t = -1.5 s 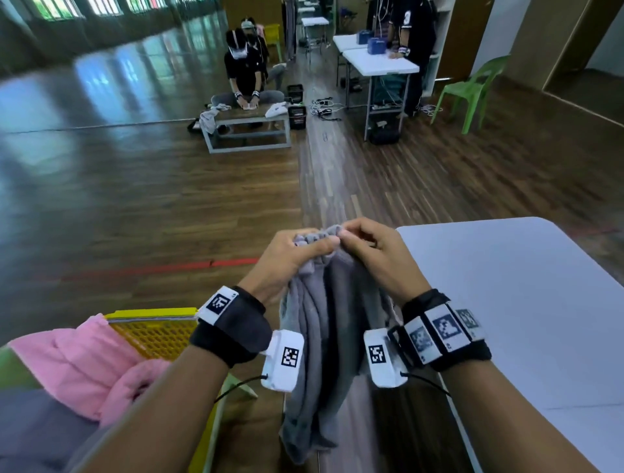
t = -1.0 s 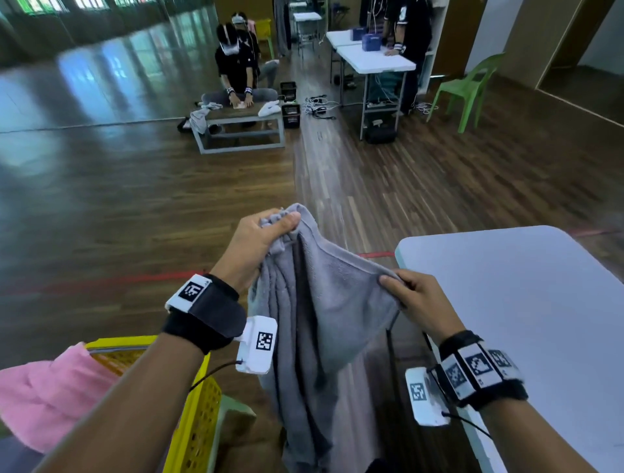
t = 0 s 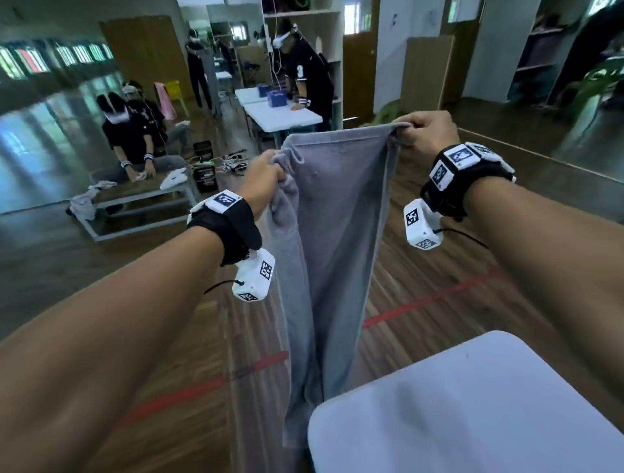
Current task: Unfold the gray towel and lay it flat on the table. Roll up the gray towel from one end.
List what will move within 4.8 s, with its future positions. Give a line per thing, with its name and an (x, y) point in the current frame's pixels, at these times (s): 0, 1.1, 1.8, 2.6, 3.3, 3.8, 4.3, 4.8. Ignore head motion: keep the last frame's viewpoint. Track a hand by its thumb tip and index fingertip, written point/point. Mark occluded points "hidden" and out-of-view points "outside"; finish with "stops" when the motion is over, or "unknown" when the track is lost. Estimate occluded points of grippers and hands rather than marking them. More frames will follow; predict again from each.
gray towel: (330, 263) outside outside outside outside outside outside outside
left hand: (281, 184)/(291, 171) outside unknown
right hand: (394, 135)/(389, 129) outside unknown

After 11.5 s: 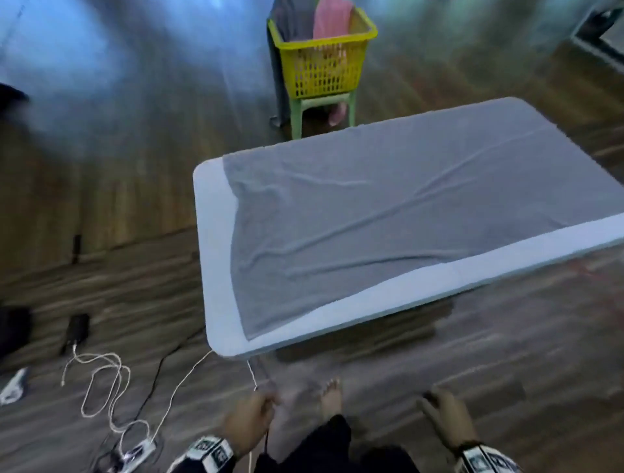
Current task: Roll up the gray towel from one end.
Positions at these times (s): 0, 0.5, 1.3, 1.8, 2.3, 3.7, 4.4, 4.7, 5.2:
gray towel: (405, 200) (390, 196) (386, 196) (413, 198) (416, 197) (419, 205) (402, 209) (402, 209) (411, 201)

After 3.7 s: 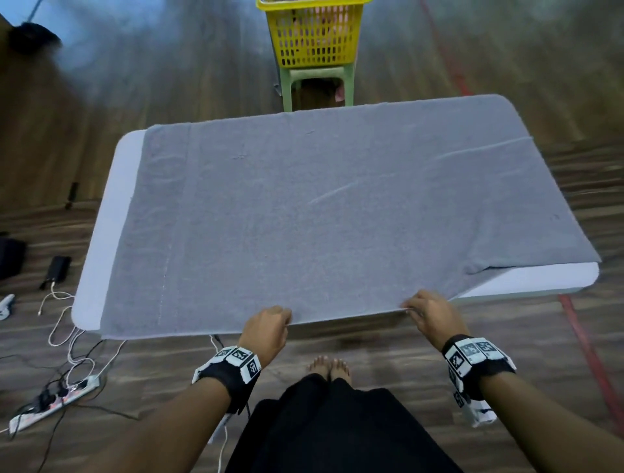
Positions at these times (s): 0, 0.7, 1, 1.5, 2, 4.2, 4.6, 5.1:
gray towel: (336, 210) (323, 211) (323, 211) (328, 205) (330, 203) (265, 193) stops
left hand: (280, 326)/(284, 325) (400, 327)/(406, 331) (510, 295)/(509, 292) (503, 280)/(505, 269) (519, 284)/(520, 283) unknown
right hand: (411, 316)/(406, 313) (485, 321)/(476, 316) (524, 292)/(515, 283) (558, 268)/(560, 246) (541, 279)/(534, 272) unknown

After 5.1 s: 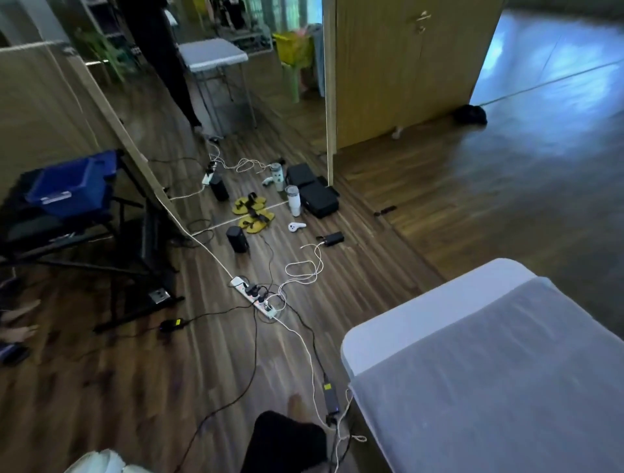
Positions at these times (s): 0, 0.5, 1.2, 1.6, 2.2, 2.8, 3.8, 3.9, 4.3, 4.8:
gray towel: (527, 400) (527, 400) (527, 400) (527, 400) (527, 400) outside outside outside (616, 417) (590, 408)

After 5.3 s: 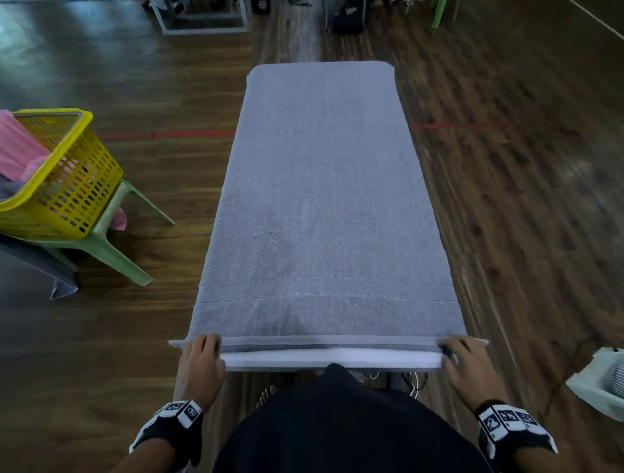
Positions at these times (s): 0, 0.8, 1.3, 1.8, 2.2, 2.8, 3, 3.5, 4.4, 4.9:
left hand: (215, 368)/(221, 352) (199, 350)/(203, 345) (204, 341)/(203, 334) (208, 347)/(213, 337) (212, 344)/(215, 336) (212, 333)/(212, 327) (218, 342)/(222, 331) (217, 330)/(222, 322) (219, 334)/(225, 324) (219, 330)/(223, 315)
right hand: (448, 365)/(443, 352) (463, 350)/(458, 342) (456, 336)/(456, 337) (451, 345)/(443, 339) (450, 347)/(445, 333) (442, 331)/(438, 323) (432, 342)/(430, 333) (433, 340)/(427, 326) (432, 334)/(425, 318) (434, 323)/(431, 315)

